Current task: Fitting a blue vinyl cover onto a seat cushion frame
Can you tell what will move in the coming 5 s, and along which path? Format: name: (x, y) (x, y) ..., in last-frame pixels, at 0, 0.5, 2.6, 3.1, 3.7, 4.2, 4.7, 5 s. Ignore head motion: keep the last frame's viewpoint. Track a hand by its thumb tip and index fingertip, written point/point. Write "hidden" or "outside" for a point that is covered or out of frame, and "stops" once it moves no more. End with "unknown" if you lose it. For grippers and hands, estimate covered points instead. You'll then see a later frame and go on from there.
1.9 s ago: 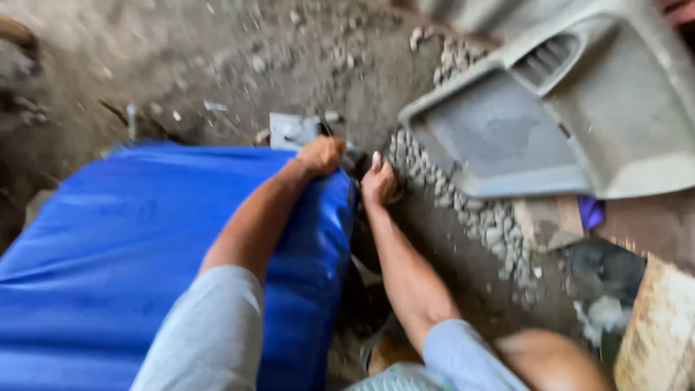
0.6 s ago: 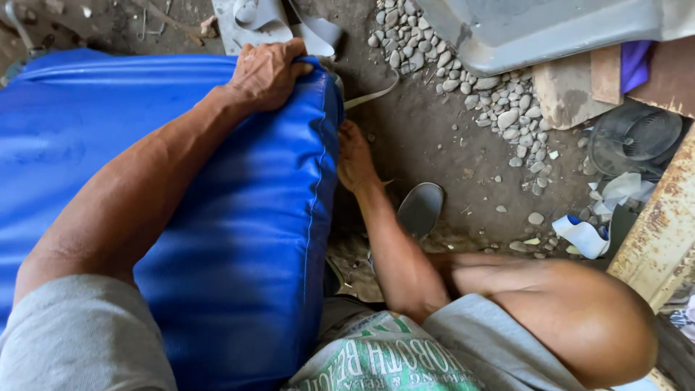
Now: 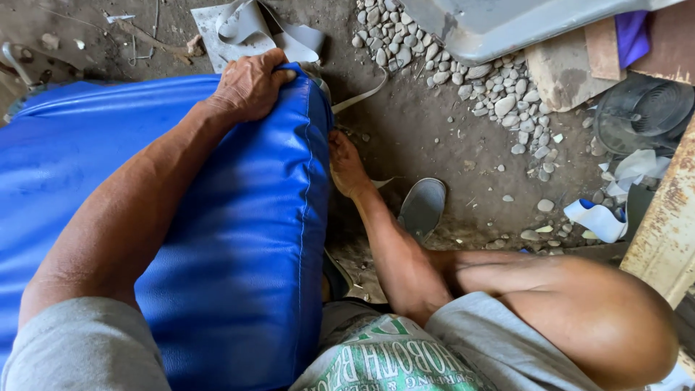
seat cushion with blue vinyl cover: (168, 228) (162, 221) outside outside hidden hidden hidden outside
right hand: (327, 144)/(325, 142) (322, 133)/(320, 128) (300, 224)/(362, 109) unknown

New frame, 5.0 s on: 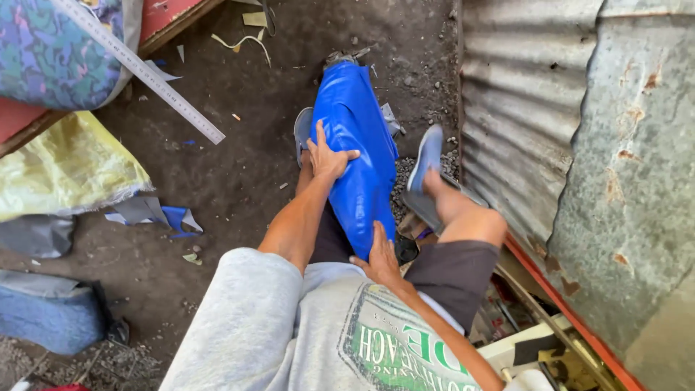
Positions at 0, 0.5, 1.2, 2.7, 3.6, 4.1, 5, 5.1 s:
seat cushion with blue vinyl cover: (356, 157) (379, 143) (385, 130) (386, 149) (358, 104) (376, 130) (391, 131) (393, 129)
left hand: (362, 153)/(319, 121) (395, 139)/(336, 117) (362, 123)/(360, 114) (334, 82)/(336, 83) (357, 94)/(346, 74) (388, 106)/(383, 99) (357, 119)/(365, 128) (359, 120)/(367, 127)
right hand: (355, 257)/(376, 222) (374, 110)/(382, 103) (372, 94)/(384, 84) (379, 60)/(384, 81) (373, 123)/(386, 96) (363, 129)/(386, 104) (387, 87)/(397, 94) (389, 87)/(399, 93)

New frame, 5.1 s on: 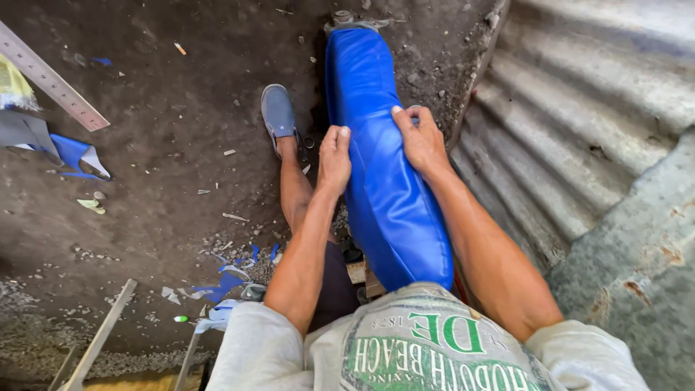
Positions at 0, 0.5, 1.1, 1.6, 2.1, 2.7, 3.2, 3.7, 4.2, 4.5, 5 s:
seat cushion with blue vinyl cover: (382, 157) (378, 157) (369, 148) (372, 148) (377, 150) (377, 161) (386, 162) (366, 167) (367, 167) (378, 181) (383, 174)
left hand: (343, 128)/(350, 139) (345, 110)/(335, 140) (338, 88)/(345, 99) (340, 80)/(342, 108) (344, 77)/(335, 96) (353, 69)/(338, 57) (341, 73)/(331, 63) (393, 176)/(341, 117) (384, 149)/(345, 102) (395, 146)/(356, 97) (399, 139)/(359, 95)
right hand: (396, 106)/(404, 114) (364, 96)/(390, 109) (360, 74)/(381, 92) (372, 69)/(376, 86) (378, 68)/(382, 71) (345, 153)/(385, 96) (349, 97)/(370, 99) (416, 250)/(427, 219) (357, 213)/(383, 196) (396, 185)/(405, 165) (379, 277)/(432, 243)

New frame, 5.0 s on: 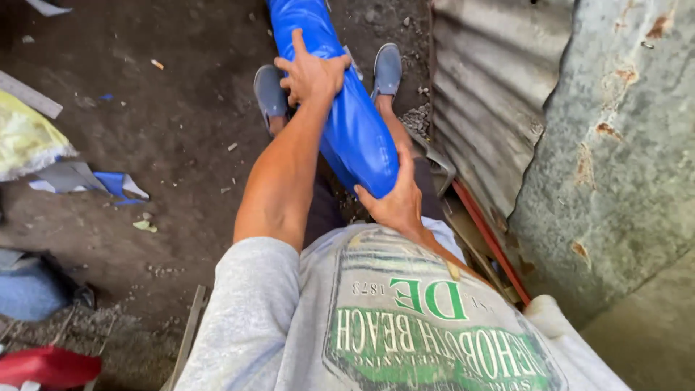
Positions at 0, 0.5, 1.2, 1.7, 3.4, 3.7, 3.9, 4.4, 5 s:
seat cushion with blue vinyl cover: (339, 98) (336, 114) (304, 143) (284, 150) (186, 70) (217, 73) (267, 100) (266, 97) (258, 101)
left hand: (347, 62)/(298, 32) (339, 62)/(290, 30) (291, 206)/(242, 164) (241, 191)/(197, 154) unknown
right hand: (361, 193)/(403, 148) (369, 203)/(396, 184) (273, 240)/(299, 209) (325, 197)/(306, 197) (327, 115)/(330, 112) (330, 116)/(331, 114) (329, 112)/(329, 110) (336, 121)/(335, 118) (333, 123)/(334, 120)

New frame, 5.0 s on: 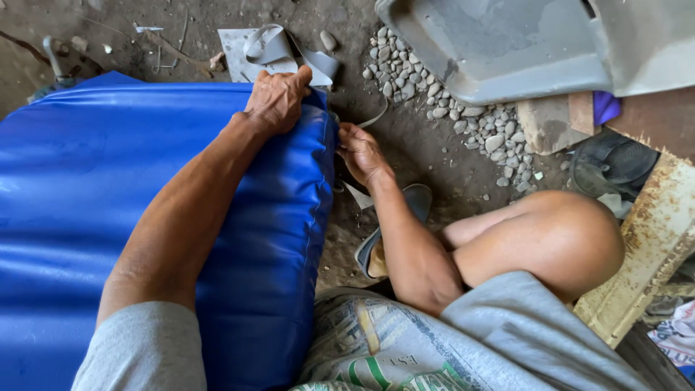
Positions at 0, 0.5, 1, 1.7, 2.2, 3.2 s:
seat cushion with blue vinyl cover: (174, 234) (177, 229) (175, 221) (180, 225) (182, 221) (175, 218)
left hand: (302, 86)/(301, 87) (330, 97)/(302, 93) (332, 74)/(311, 79) (334, 62)/(312, 67) (325, 57)/(317, 63) (332, 54)/(308, 74)
right hand: (338, 130)/(339, 126) (354, 92)/(332, 122) (350, 78)/(345, 100) (342, 76)/(339, 100) (340, 61)/(347, 82) (335, 112)/(336, 106)

